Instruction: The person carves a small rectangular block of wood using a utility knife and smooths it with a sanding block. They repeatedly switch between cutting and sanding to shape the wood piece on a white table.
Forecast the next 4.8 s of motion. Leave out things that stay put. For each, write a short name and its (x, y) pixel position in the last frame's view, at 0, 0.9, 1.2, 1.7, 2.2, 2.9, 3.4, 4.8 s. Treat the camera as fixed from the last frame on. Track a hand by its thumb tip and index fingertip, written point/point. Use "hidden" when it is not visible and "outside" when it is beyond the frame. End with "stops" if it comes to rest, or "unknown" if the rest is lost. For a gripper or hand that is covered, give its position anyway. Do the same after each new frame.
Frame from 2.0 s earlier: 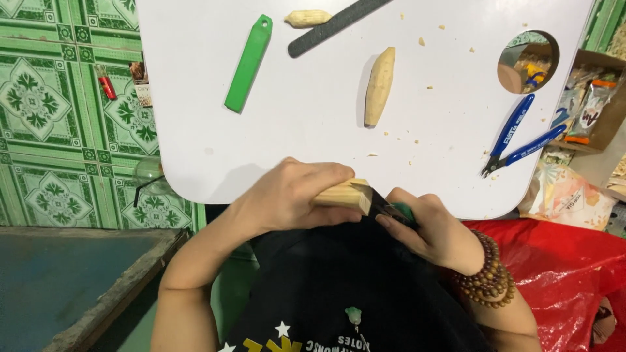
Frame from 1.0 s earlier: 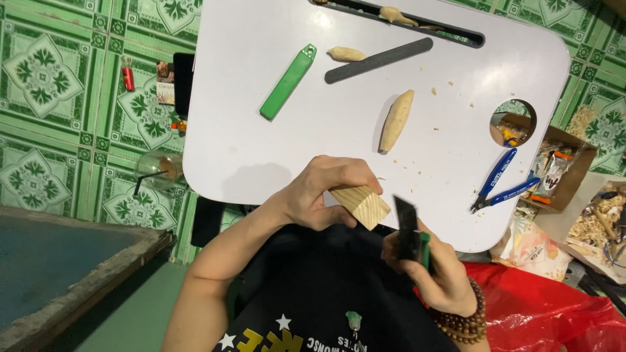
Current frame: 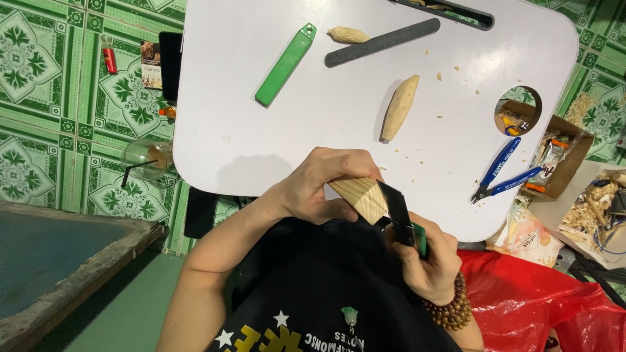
rectangular wood block: (362, 197) (368, 195) (369, 194) (374, 190) (373, 191) (375, 204) (369, 188) (383, 190)
green-handled utility knife: (406, 225) (408, 221) (405, 223) (406, 216) (404, 214) (415, 234) (408, 218) (441, 211)
left hand: (354, 220)/(378, 181) (359, 214)/(381, 178) (360, 209)/(386, 181) (364, 204)/(384, 179) (369, 210)/(383, 176) (379, 227)/(383, 190) (374, 206)/(383, 169) (400, 222)/(405, 181)
right hand: (403, 244)/(402, 216) (405, 242)/(406, 215) (403, 237)/(403, 215) (402, 235)/(402, 212) (399, 238)/(395, 217) (417, 251)/(412, 229) (405, 237)/(406, 214) (437, 236)/(437, 228)

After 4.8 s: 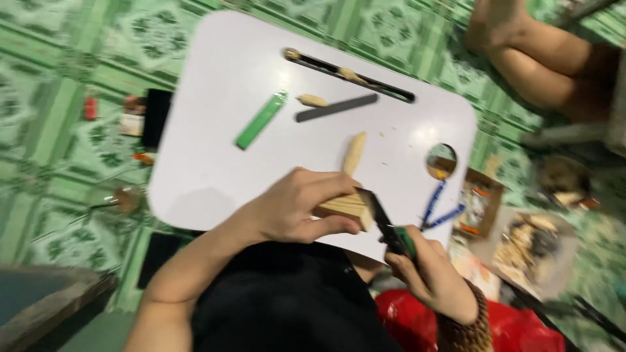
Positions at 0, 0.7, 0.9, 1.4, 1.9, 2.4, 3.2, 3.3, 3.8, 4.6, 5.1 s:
rectangular wood block: (346, 209) (347, 217) (355, 220) (356, 236) (339, 200) (321, 185) (307, 187) (308, 186) (307, 188) outside outside
green-handled utility knife: (393, 235) (402, 240) (406, 246) (404, 256) (382, 230) (349, 217) (322, 219) (322, 218) (320, 218) (319, 11) outside
left hand: (360, 233)/(362, 203) (360, 244)/(365, 208) (364, 248)/(371, 208) (363, 260)/(367, 220) (349, 222)/(355, 193) (322, 191)/(339, 175) (298, 191)/(301, 175) (299, 191)/(302, 173) (300, 192)/(300, 175) (302, 5)/outside outside
right hand: (392, 255)/(392, 250) (395, 259)/(394, 252) (394, 259)/(393, 254) (394, 270)/(392, 263) (378, 249)/(373, 238) (345, 234)/(348, 214) (317, 243)/(331, 205) (318, 242)/(331, 205) (318, 241)/(329, 202) (319, 43)/(323, 25) outside

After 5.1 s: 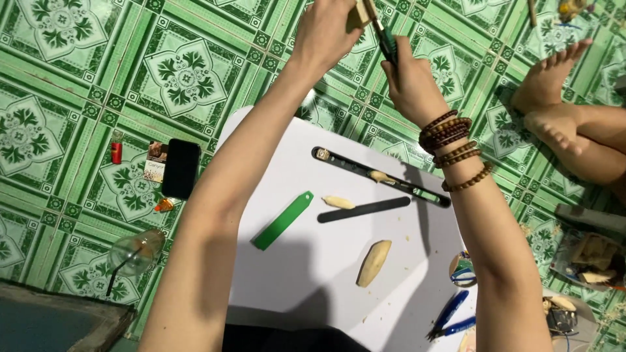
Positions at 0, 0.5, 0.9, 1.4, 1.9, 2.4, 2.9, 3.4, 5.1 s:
rectangular wood block: (361, 12) (357, 10) (348, 29) (348, 30) (351, 33) (351, 29) (351, 26) (341, 28) hidden
green-handled utility knife: (386, 41) (375, 28) (361, 48) (360, 49) (357, 51) (358, 51) (358, 50) (356, 49) (356, 24)
left hand: (361, 25)/(360, 15) (360, 23)/(356, 18) (350, 40)/(345, 30) (325, 47)/(316, 34) (332, 46)/(343, 44) (338, 44)/(343, 37) (344, 38)/(343, 26) (324, 55)/(313, 47) (347, 40)/(344, 20)
right hand: (383, 64)/(386, 47) (373, 47)/(377, 40) (361, 61)/(365, 55) (359, 64)/(365, 55) (356, 66)/(361, 58) (357, 66)/(359, 59) (355, 64)/(360, 58) (358, 62)/(362, 54) (359, 40)/(362, 16)

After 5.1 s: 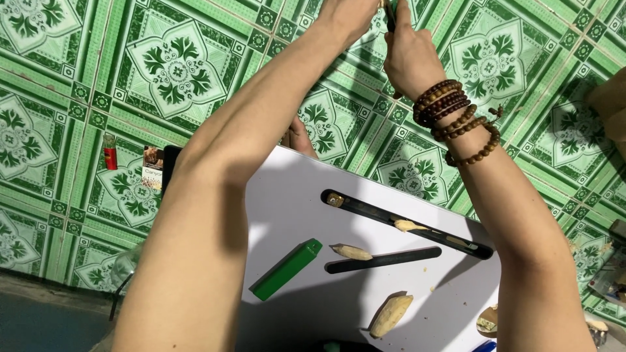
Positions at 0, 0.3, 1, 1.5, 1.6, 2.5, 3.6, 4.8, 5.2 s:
rectangular wood block: hidden hidden (359, 36) outside (357, 19) (342, 14) (341, 219) (346, 328) (346, 338)
green-handled utility knife: (390, 14) (388, 13) (382, 32) (397, 7) (381, 21) (400, 26) (465, 228) outside outside
right hand: (392, 38)/(399, 1) (390, 30)/outside (394, 58)/(392, 36) (401, 37)/(404, 2) (396, 40)/(395, 10) (405, 42)/(409, 13) (471, 256)/(462, 215) outside outside

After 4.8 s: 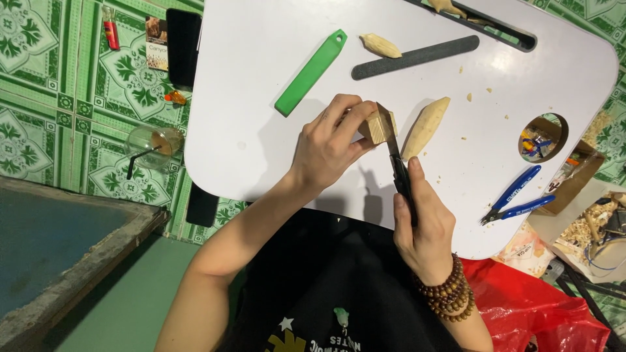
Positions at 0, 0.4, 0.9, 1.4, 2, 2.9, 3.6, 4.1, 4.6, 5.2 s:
green-handled utility knife: (399, 171) (398, 171) (399, 176) (396, 175) (400, 176) (400, 172) (399, 167) (394, 171) (397, 173) (381, 177)
left hand: (381, 133)/(373, 109) (381, 126)/(371, 110) (381, 125)/(369, 112) (383, 127)/(368, 113) (382, 129)/(366, 115) (371, 123)/(370, 116) (371, 119)/(372, 114) (375, 135)/(376, 111) (362, 159)/(353, 140) (388, 187)/(376, 193)
right hand: (402, 195)/(413, 157) (402, 194)/(413, 157) (401, 196)/(414, 161) (399, 195)/(411, 161) (399, 194)/(416, 162) (399, 195)/(407, 161) (404, 197)/(408, 160) (393, 198)/(399, 157) (394, 203)/(406, 156) (369, 215)/(402, 160)

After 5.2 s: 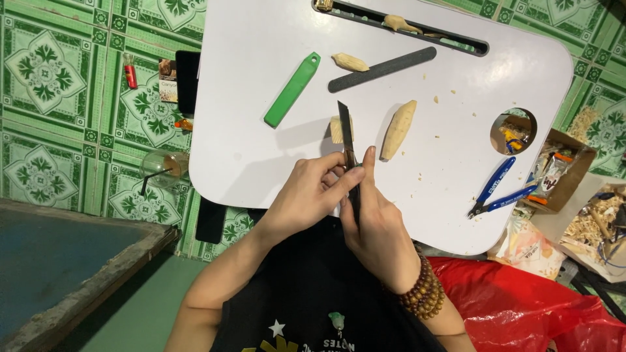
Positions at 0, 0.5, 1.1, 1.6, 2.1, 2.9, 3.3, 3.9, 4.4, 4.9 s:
green-handled utility knife: (351, 166) (358, 162) (354, 168) (329, 141) (321, 145) (326, 145) (315, 143) (317, 146) (316, 149) (315, 151)
left hand: (356, 173)/(350, 183) (362, 170)/(359, 178) (353, 152)/(350, 183) (324, 149)/(330, 181) (315, 141)/(308, 178) (317, 141)/(312, 177) (306, 141)/(301, 176) (306, 145)/(299, 177) (304, 151)/(301, 181) (303, 150)/(302, 180)
right hand: (344, 202)/(367, 150) (355, 194)/(373, 143) (344, 202)/(364, 152) (343, 142)/(349, 110) (341, 145)/(345, 117) stops

